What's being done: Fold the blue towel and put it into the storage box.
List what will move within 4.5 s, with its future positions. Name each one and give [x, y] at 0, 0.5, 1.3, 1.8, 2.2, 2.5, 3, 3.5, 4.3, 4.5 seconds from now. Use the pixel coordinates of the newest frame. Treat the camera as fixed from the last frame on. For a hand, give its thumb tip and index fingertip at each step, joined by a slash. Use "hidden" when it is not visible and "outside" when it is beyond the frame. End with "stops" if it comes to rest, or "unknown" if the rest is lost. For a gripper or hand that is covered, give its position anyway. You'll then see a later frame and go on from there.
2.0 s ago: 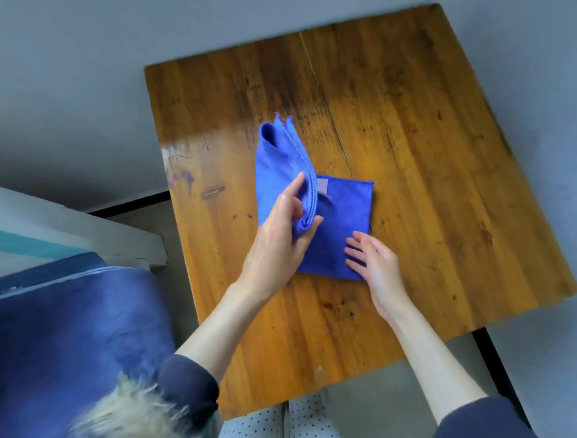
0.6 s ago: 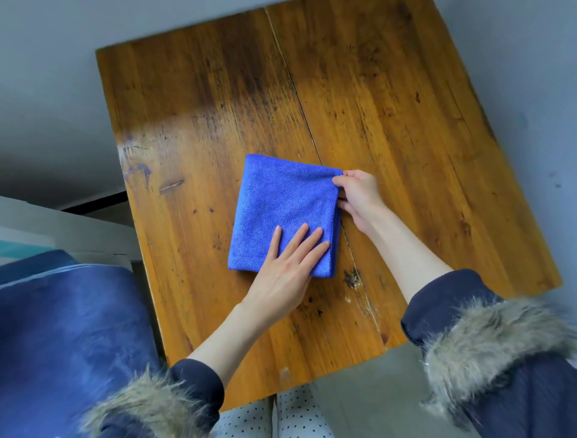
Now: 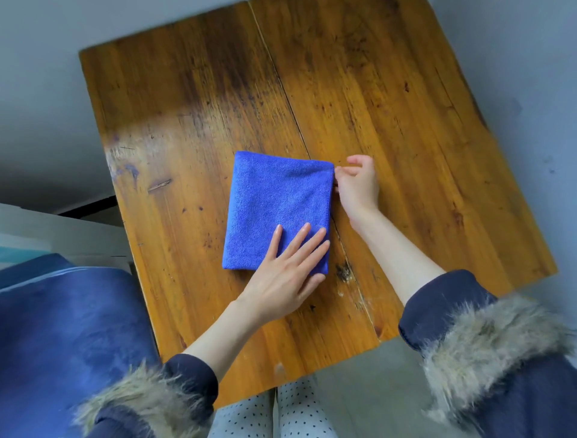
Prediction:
blue towel: [279, 210] [280, 214] [280, 213] [276, 227] [255, 245] [126, 274] outside outside outside outside
left hand: [321, 271]/[325, 241] [277, 196]/[272, 164] [249, 223]/[252, 194] [240, 212]/[231, 209] [216, 236]/[204, 235] [62, 286]/[61, 278] outside outside outside outside
right hand: [340, 170]/[343, 162] [298, 196]/[309, 169] [304, 223]/[310, 201] [307, 214]/[312, 225] [289, 226]/[292, 220] [167, 228]/[175, 214] outside outside outside outside

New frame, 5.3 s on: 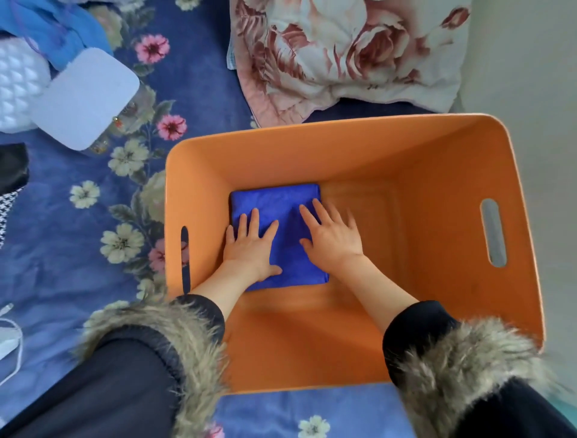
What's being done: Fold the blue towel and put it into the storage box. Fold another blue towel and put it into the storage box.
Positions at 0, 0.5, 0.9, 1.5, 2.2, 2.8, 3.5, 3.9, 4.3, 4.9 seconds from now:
blue towel: [280, 235] [283, 264] [283, 264] hidden hidden hidden hidden hidden hidden hidden
left hand: [280, 266]/[273, 214] [368, 293]/[353, 213] unknown
right hand: [301, 237]/[303, 201] [507, 307]/[552, 230] unknown

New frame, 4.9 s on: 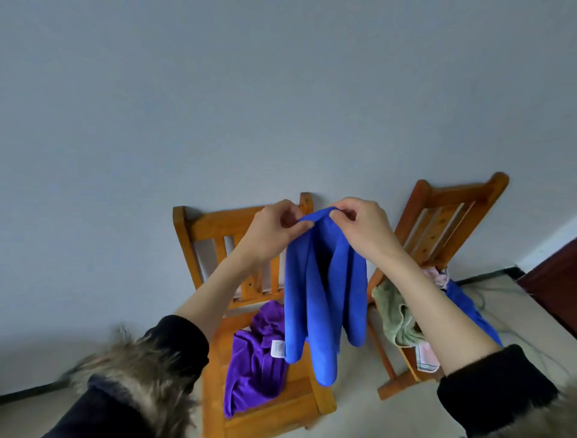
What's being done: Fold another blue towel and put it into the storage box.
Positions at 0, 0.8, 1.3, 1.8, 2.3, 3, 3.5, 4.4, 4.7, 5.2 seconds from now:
blue towel with white tag: [325, 284] [169, 321] hidden hidden hidden hidden outside outside outside outside
left hand: [311, 220]/[304, 223] outside unknown
right hand: [334, 209]/[322, 211] [164, 247]/[160, 251] outside unknown

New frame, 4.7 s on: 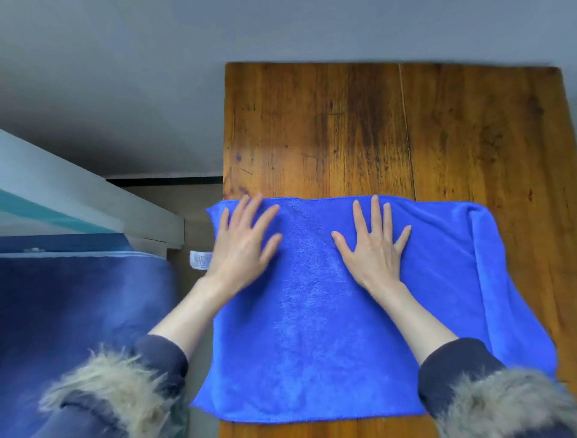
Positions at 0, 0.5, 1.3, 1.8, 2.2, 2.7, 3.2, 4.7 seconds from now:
blue towel with white tag: [352, 309] [368, 308] [373, 297] [482, 333] [482, 327] [503, 336] [499, 323] [556, 338]
left hand: [275, 236]/[272, 208] [303, 257]/[294, 214] [415, 323]/[431, 296] [575, 326]/outside outside outside outside outside
right hand: [336, 232]/[359, 201] [362, 244]/[377, 213] [544, 336]/[541, 328] outside outside outside outside outside

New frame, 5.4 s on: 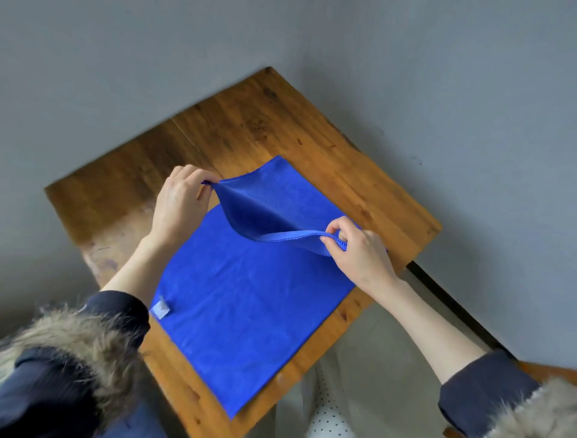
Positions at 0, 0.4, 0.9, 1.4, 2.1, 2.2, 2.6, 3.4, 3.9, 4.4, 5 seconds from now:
blue towel with white tag: [257, 275] [223, 295] [216, 299] [239, 285] [248, 278] [249, 279] [247, 276] [242, 283] [232, 288] [202, 300] [166, 241]
left hand: [202, 185]/[212, 180] [108, 253]/[117, 251] [99, 284]/[107, 279] [137, 302]/[139, 284] [166, 376]/[163, 373] [159, 377]/[166, 371] [159, 362]/[169, 354] [187, 367]/[185, 342] [162, 359]/[161, 359] outside outside
right hand: [322, 235]/[330, 235] [221, 332]/[231, 328] [212, 381]/[217, 379] [205, 408]/[222, 382] [317, 376]/[303, 349] [323, 377]/[306, 353] [317, 337]/[310, 332] [327, 286]/[310, 289] [326, 283]/[299, 291] [346, 209]/[335, 208] [376, 23]/[370, 22]

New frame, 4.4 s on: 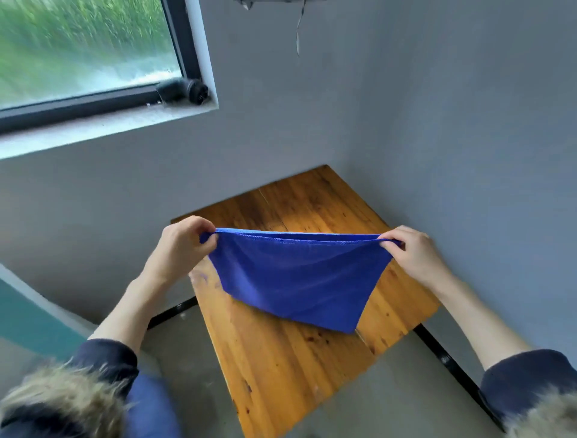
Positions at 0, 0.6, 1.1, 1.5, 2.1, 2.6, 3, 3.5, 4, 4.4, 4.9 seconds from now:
blue towel with white tag: [302, 275] [310, 230] [301, 223] [293, 215] [285, 222] [283, 203] [283, 262] [301, 329] [301, 325] [300, 323] [298, 318]
left hand: [210, 237]/[212, 233] [211, 207]/[214, 207] [196, 175]/[207, 168] [178, 161]/[189, 157] [169, 168]/[181, 168] [180, 165]/[190, 159] [198, 279]/[207, 275] [221, 334]/[230, 329] [230, 302]/[235, 298] [232, 295]/[236, 293] [236, 286]/[235, 285]
right hand: [384, 241]/[377, 241] [401, 163]/[398, 164] [401, 157]/[399, 155] [397, 157]/[392, 150] [387, 159]/[383, 155] [377, 150]/[373, 150] [366, 243]/[363, 242] [371, 304]/[368, 304] [356, 287]/[354, 289] [353, 282]/[351, 282] [355, 283]/[353, 283]

